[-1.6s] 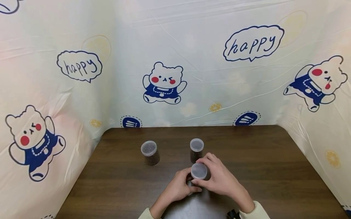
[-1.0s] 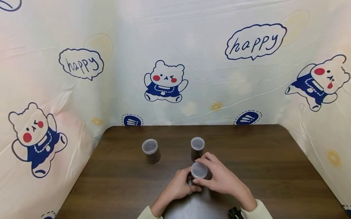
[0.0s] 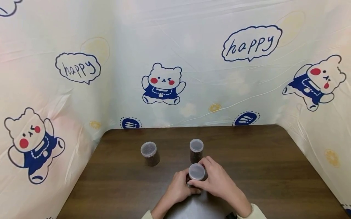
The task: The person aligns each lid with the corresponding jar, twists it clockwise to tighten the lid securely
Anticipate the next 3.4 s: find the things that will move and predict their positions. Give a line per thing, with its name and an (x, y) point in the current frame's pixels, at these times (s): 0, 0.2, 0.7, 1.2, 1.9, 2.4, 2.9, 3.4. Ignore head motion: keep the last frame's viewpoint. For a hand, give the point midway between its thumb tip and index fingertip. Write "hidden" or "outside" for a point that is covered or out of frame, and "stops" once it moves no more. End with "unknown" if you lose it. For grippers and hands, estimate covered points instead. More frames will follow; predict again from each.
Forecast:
clear plastic jar with dark contents: (194, 181) (194, 182) (195, 181) (200, 177) (221, 164) (227, 156) (230, 152) (231, 152)
round translucent plastic lid: (197, 172) (197, 172) (197, 171) (202, 166) (223, 153) (230, 146) (234, 143) (234, 142)
left hand: (196, 183) (196, 183) (195, 183) (199, 178) (216, 165) (223, 157) (226, 154) (226, 153)
right hand: (188, 177) (189, 177) (190, 177) (195, 173) (216, 158) (224, 149) (228, 145) (228, 145)

